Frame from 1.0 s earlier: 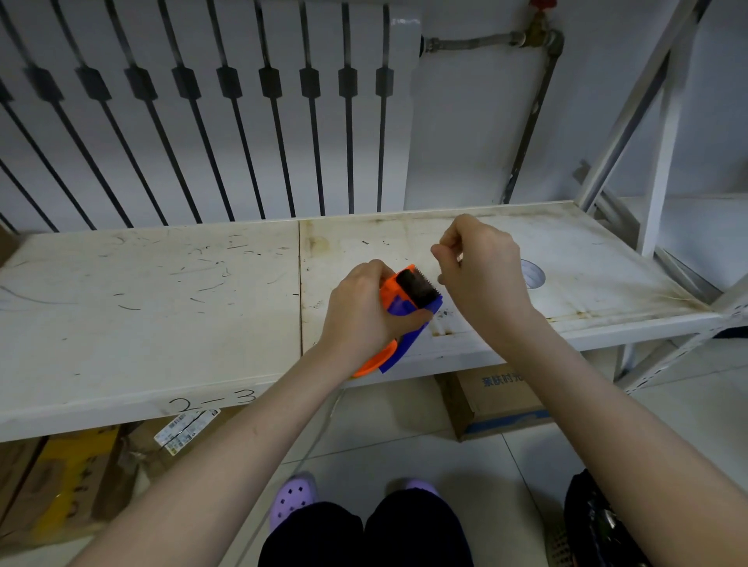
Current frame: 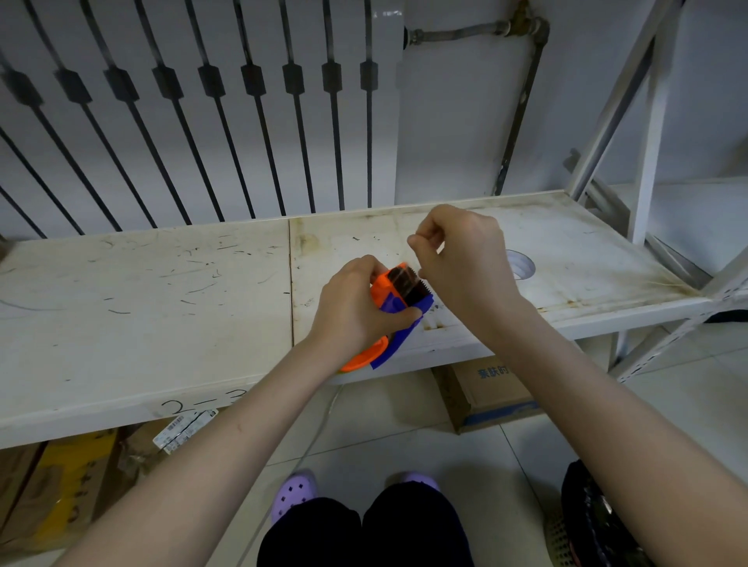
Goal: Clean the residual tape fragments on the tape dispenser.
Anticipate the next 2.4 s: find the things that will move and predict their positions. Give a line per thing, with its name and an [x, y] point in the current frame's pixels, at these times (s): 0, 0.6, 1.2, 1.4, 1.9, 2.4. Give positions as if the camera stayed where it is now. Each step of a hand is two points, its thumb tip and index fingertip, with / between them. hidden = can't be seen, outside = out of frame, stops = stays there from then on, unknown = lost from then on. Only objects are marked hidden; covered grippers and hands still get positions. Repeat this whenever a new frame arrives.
orange and blue tape dispenser: [388, 316] [386, 316] [386, 317] [386, 316] [381, 317] [349, 298]
left hand: [418, 308]/[388, 283] [419, 311]/[387, 281] [418, 311]/[389, 279] [419, 310]/[390, 278] [415, 309]/[387, 276] [364, 245]/[331, 258]
right hand: [419, 228]/[420, 238] [440, 249]/[445, 260] [425, 273]/[429, 288] [419, 278]/[419, 299] [403, 309]/[400, 318] [313, 363]/[369, 285]

